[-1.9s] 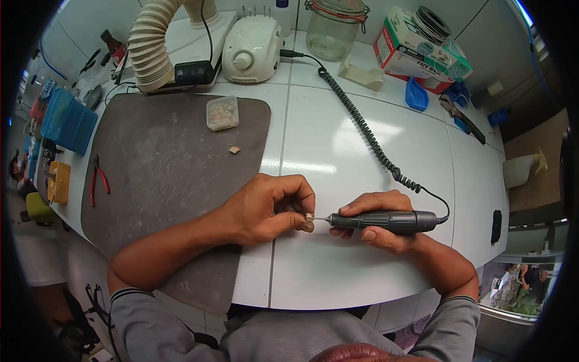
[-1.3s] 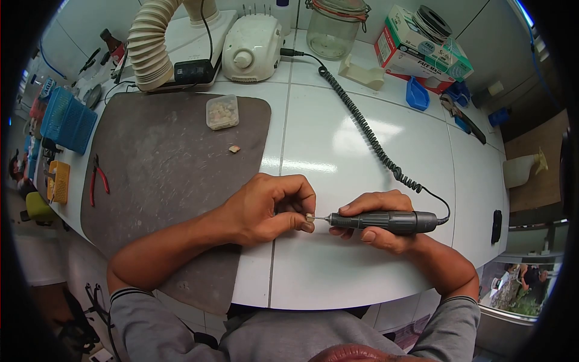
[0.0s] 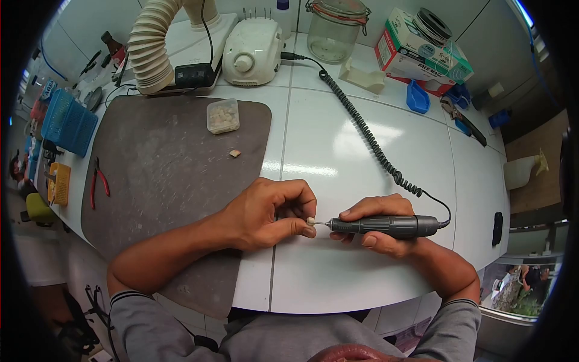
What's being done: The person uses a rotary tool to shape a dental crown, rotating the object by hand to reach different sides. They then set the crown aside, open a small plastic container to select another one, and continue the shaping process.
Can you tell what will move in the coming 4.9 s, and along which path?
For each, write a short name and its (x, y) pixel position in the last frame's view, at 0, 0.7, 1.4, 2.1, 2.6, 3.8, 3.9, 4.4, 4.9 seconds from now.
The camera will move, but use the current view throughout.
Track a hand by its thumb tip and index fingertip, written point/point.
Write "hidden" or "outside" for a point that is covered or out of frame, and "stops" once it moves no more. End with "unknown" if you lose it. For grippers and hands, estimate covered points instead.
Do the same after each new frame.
dark gray rotary tool handpiece: (385, 225) (386, 225) (400, 202) (403, 212) (394, 219) (388, 223) stops
small ivory dental crown: (310, 221) (311, 220) (316, 210) (319, 208) (318, 209) (313, 207) stops
left hand: (304, 228)/(307, 218) (307, 230)/(306, 219) (314, 221)/(323, 208) (318, 218)/(322, 201) (317, 221)/(320, 203) (312, 218)/(311, 204) stops
right hand: (362, 242)/(342, 217) (363, 241)/(343, 216) (392, 200)/(359, 187) (383, 214)/(360, 193) (369, 225)/(349, 204) (359, 234)/(347, 208) stops

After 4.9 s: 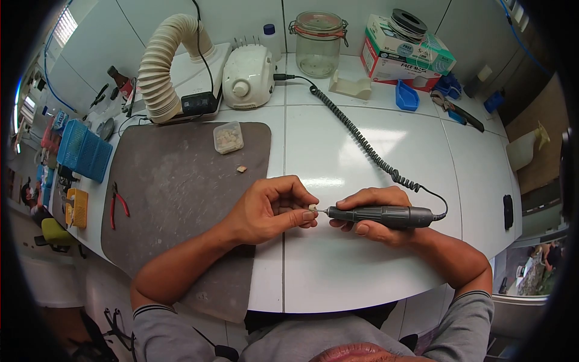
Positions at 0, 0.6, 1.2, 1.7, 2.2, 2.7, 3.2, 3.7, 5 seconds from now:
dark gray rotary tool handpiece: (381, 215) (381, 216) (388, 202) (385, 208) stops
right hand: (354, 228)/(340, 206) (353, 228)/(340, 207) (366, 208)/(347, 192) (360, 215)/(342, 199) (359, 217)/(341, 199) (357, 219)/(340, 201) stops

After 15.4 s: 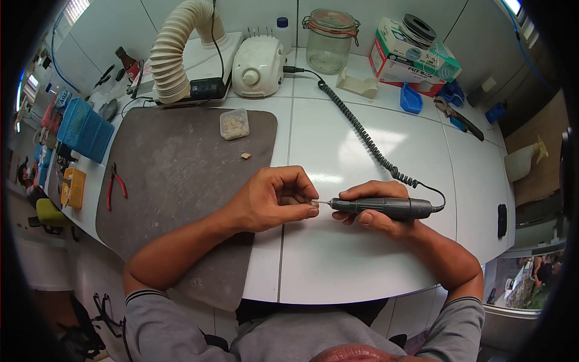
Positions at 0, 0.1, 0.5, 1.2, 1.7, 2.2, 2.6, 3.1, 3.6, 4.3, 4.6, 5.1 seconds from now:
dark gray rotary tool handpiece: (382, 207) (383, 206) (382, 205) (395, 190) stops
left hand: (312, 212)/(311, 199) (311, 213)/(311, 200) (311, 213)/(311, 200) (315, 215)/(315, 203) (311, 209)/(318, 200) (310, 209)/(313, 206) (284, 199)/(291, 191) (239, 162)/(247, 150) (245, 164)/(247, 158) (231, 167)/(230, 161) (211, 155)/(208, 149) (234, 142)/(242, 108)
right hand: (358, 215)/(343, 196) (358, 217)/(343, 198) (357, 217)/(343, 196) (389, 187)/(360, 185) (385, 190)/(357, 188) (383, 191)/(358, 186) (389, 184)/(362, 182) (386, 187)/(359, 183) (385, 187)/(358, 183) (382, 190)/(357, 185) stops

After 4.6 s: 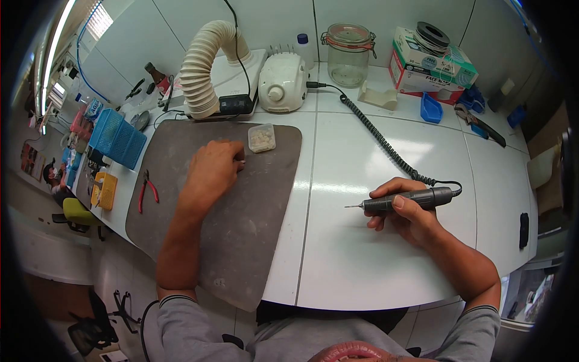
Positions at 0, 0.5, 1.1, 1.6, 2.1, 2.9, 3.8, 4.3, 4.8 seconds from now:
dark gray rotary tool handpiece: (407, 201) (408, 200) (407, 201) (401, 215) (401, 215) (399, 215) stops
small clear plastic container of crowns: (261, 138) (264, 138) (302, 178) (317, 198) (317, 196) (321, 200) (322, 202) (316, 203) (310, 200)
left hand: (239, 166)/(237, 161) (261, 155)/(268, 123) (296, 193)/(315, 164) (312, 204)/(319, 176) (298, 195)/(316, 178) (317, 201)/(320, 193) (318, 207)/(318, 200) (312, 209)/(313, 202) (299, 190)/(298, 178)
right hand: (395, 200)/(372, 196) (395, 200)/(373, 194) (394, 201)/(372, 194) (382, 225)/(366, 213) (382, 227)/(367, 213) (379, 228)/(364, 214) (377, 231)/(362, 217) stops

